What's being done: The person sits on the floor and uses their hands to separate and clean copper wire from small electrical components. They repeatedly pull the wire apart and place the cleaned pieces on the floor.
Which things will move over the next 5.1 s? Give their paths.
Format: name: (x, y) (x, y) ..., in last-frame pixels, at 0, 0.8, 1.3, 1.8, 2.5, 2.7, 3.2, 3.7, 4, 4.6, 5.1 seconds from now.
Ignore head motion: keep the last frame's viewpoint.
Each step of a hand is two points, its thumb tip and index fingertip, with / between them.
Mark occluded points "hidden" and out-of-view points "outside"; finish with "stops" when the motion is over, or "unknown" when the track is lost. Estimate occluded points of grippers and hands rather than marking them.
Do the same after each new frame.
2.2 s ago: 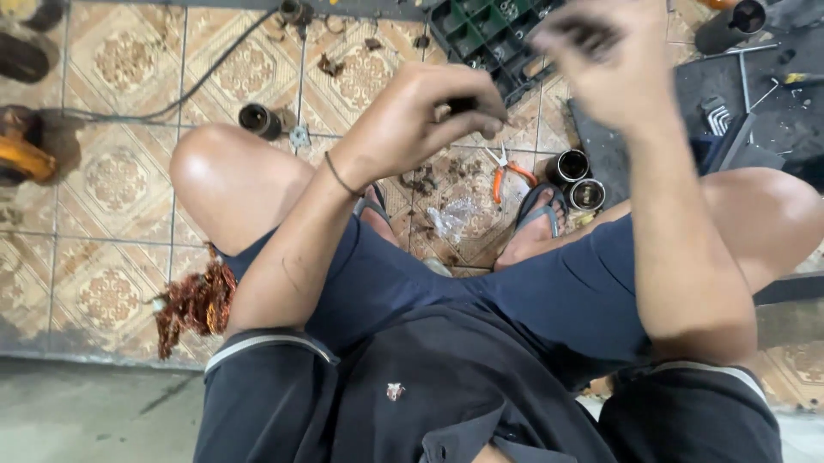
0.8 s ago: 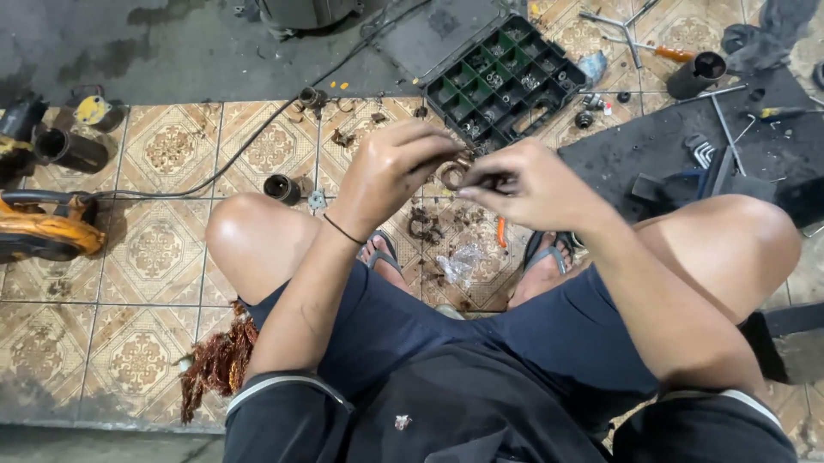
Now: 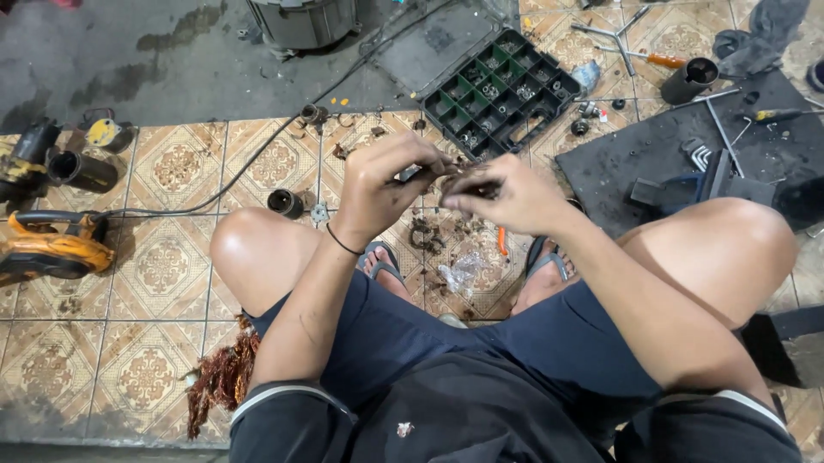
small tangled copper wire coil: (453, 168) (462, 176) (454, 164) (457, 162) (471, 151) (474, 147) (465, 141) (477, 146) (484, 161) (462, 156) (451, 150)
left hand: (449, 170)/(442, 166) (460, 189)/(455, 199) (439, 164)/(436, 178) (444, 160)/(440, 169) (467, 158)/(469, 146) (467, 157)/(470, 140) (454, 145)/(462, 128) (473, 164)/(472, 137) (480, 178)/(482, 150) (457, 165)/(455, 145) (442, 150)/(441, 134)
right hand: (453, 202)/(446, 203) (458, 174)/(452, 181) (451, 188)/(449, 194) (452, 189)/(450, 192) (461, 175)/(463, 186) (463, 174)/(463, 182) (475, 158)/(471, 156) (499, 126)/(494, 122) (490, 142)/(486, 142) (493, 154)/(487, 157) (485, 175)/(478, 178)

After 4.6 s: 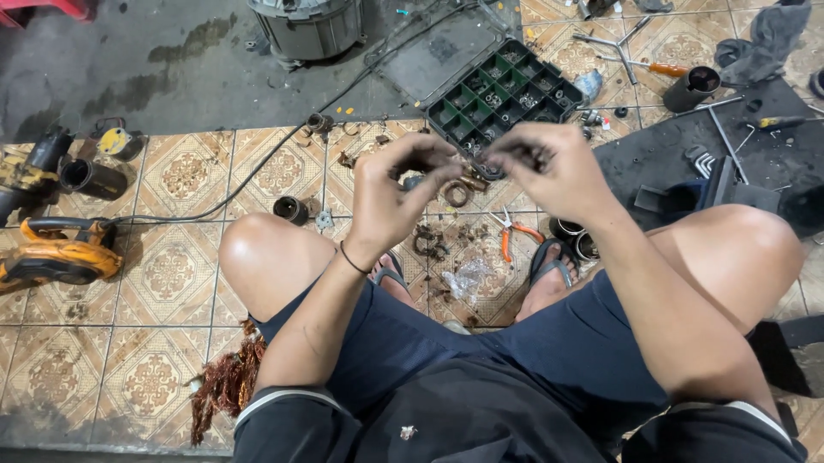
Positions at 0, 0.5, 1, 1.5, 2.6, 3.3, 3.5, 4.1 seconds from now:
small tangled copper wire coil: (466, 162) (454, 156) (462, 176) (444, 150) (445, 153) (448, 131) (449, 134) (458, 158)
left hand: (461, 170)/(458, 151) (446, 156)/(445, 140) (464, 185)/(462, 163) (443, 157)/(445, 143) (441, 161)/(445, 155) (440, 142)/(443, 123) (443, 144)/(449, 126) (454, 157)/(450, 147)
right hand: (497, 160)/(490, 163) (489, 180)/(481, 183) (515, 129)/(514, 131) (503, 150)/(503, 155) (521, 120)/(521, 125) (467, 163)/(462, 160) (465, 160)/(461, 156) (471, 167)/(468, 164)

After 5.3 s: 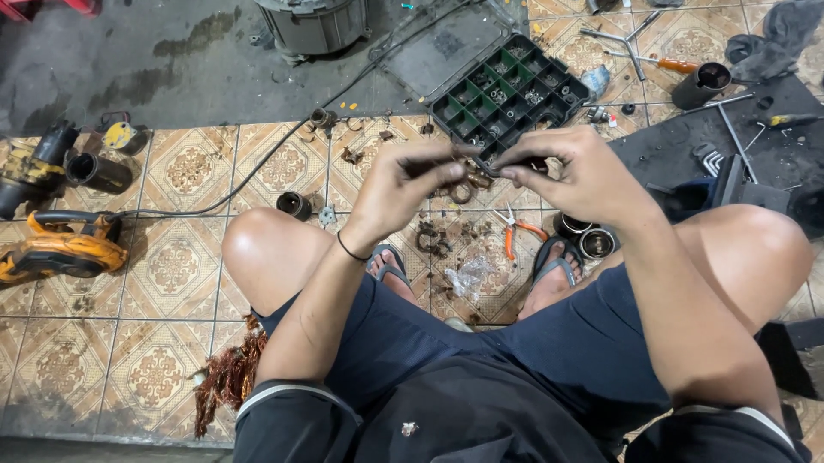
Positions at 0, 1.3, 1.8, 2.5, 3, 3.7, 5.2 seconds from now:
small tangled copper wire coil: (466, 157) (457, 145) (459, 148) (449, 164) (464, 161) (433, 165) (474, 121)
left hand: (469, 166)/(477, 151) (450, 140)/(467, 128) (461, 145)/(458, 121) (442, 159)/(444, 154) (469, 181)/(470, 169) (444, 163)/(448, 182) (470, 129)/(462, 107)
right hand: (500, 168)/(494, 168) (466, 162)/(458, 159) (455, 167)/(457, 163) (463, 176)/(451, 176) (482, 166)/(478, 159) (470, 196)/(465, 200) (479, 135)/(469, 129)

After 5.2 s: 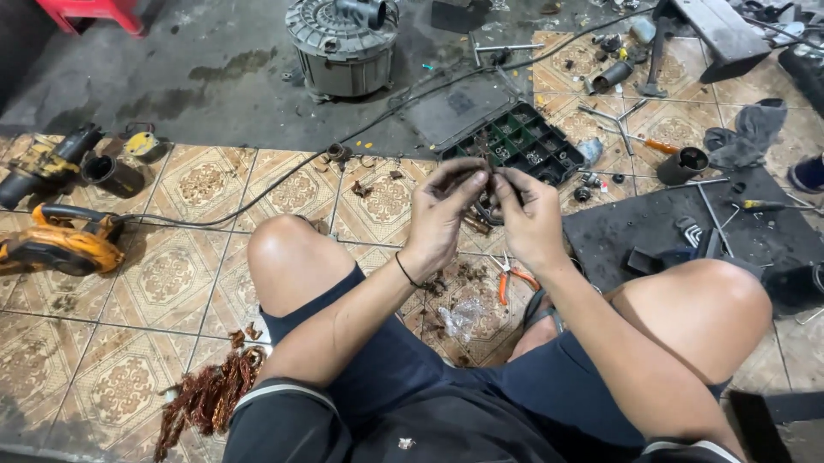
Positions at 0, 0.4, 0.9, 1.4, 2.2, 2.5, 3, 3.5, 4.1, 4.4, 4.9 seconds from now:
small tangled copper wire coil: (489, 167) (483, 183) (482, 182) (482, 182) (483, 189) (468, 186) (464, 176) (475, 175) (456, 182) (439, 168) (493, 191)
left hand: (486, 173)/(480, 154) (480, 194)/(497, 160) (486, 177)/(508, 176) (473, 179)/(486, 190) (476, 165)/(485, 187) (458, 152)/(461, 178) (454, 155)/(466, 174) (477, 170)/(496, 154) (440, 140)/(461, 161) (435, 138)/(449, 156) (486, 188)/(501, 202)
right hand: (492, 180)/(484, 174) (491, 195)/(481, 191) (485, 200)/(477, 209) (501, 202)/(495, 195) (501, 173)/(505, 154) (490, 186)/(489, 174) (468, 197)/(464, 183) (473, 194)/(466, 183) (460, 204)/(456, 204) (476, 211)/(468, 212) (488, 193)/(494, 182)

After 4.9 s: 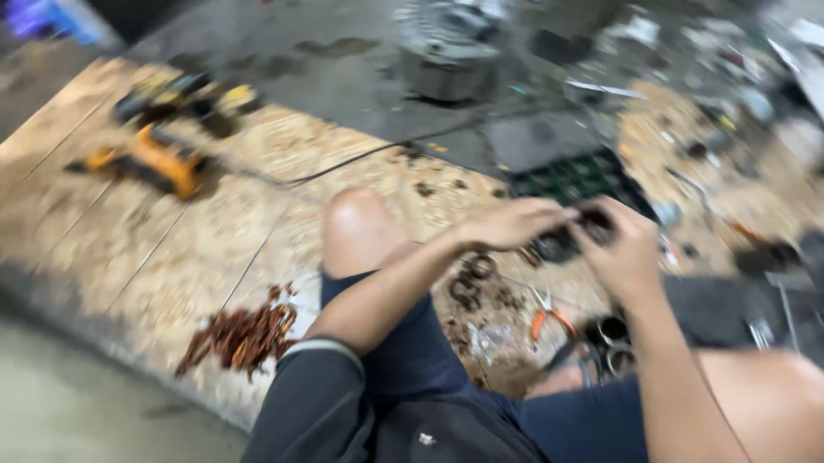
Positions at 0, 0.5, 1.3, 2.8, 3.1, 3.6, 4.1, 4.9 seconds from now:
small tangled copper wire coil: (574, 219) (563, 199) (520, 183) (547, 172) (530, 191) (499, 143) (576, 203) (573, 219)
left hand: (570, 214)/(578, 231) (559, 173)/(561, 206) (508, 141)/(523, 150) (531, 145)/(561, 158) (519, 148)/(528, 166) (494, 118)/(508, 142) (575, 211)/(563, 226) (572, 235)/(574, 247)
right hand: (569, 220)/(579, 210) (587, 202)/(587, 189) (532, 235)/(530, 223) (561, 207)/(554, 196) (538, 216)/(531, 208) (568, 237)/(560, 232) (595, 196)/(594, 192) (578, 198)/(581, 197)

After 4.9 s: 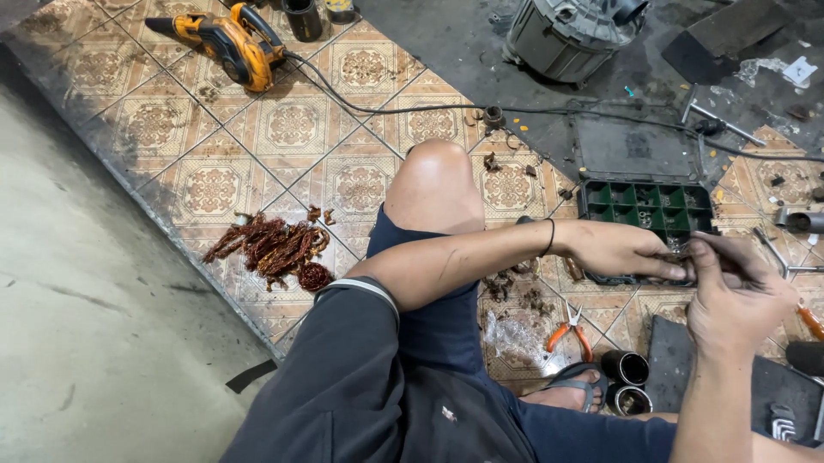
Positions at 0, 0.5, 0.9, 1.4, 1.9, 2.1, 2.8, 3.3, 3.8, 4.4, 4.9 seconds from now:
small tangled copper wire coil: (682, 257) (706, 243) (673, 251) (649, 200) (655, 244) (642, 247) (657, 224) (688, 216) (665, 208) (693, 251) (667, 225)
left hand: (681, 274)/(670, 287) (708, 228)/(712, 242) (686, 216)/(686, 232) (649, 146)/(670, 174) (690, 230)/(651, 243) (655, 276)/(634, 264) (687, 177)/(669, 206) (709, 232)/(707, 225) (687, 198)/(680, 208) (701, 249)/(652, 259) (694, 183)/(660, 226)
right hand: (696, 237)/(701, 237) (715, 238)/(716, 234) (673, 234)/(673, 223) (630, 244)/(627, 235) (652, 258)/(643, 255) (654, 269)/(653, 256) (643, 245)/(643, 236) (630, 248)/(623, 256) (644, 272)/(641, 259) (715, 263)/(717, 262) (682, 252)/(689, 243)

